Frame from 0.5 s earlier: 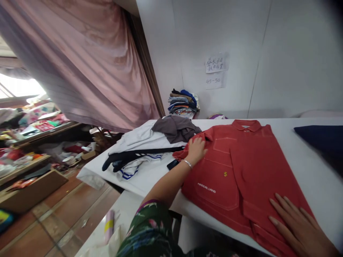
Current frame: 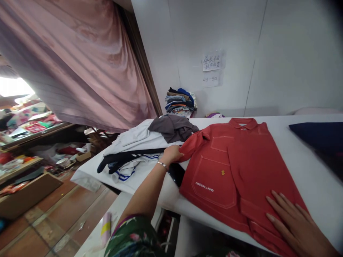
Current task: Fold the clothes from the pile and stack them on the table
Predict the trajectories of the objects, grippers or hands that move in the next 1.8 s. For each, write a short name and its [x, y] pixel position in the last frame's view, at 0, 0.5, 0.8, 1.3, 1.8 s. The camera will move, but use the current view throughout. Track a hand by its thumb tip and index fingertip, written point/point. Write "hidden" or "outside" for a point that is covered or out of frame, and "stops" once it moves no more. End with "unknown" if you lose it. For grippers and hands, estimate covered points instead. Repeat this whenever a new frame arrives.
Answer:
left hand: [183, 155]/[181, 153] [174, 123]/[175, 122] [188, 110]/[190, 109] [246, 189]/[257, 180] [215, 164]/[211, 156]
right hand: [271, 220]/[264, 199] [269, 219]/[263, 197] [278, 210]/[268, 191] [247, 167]/[242, 160] [239, 173]/[231, 162]

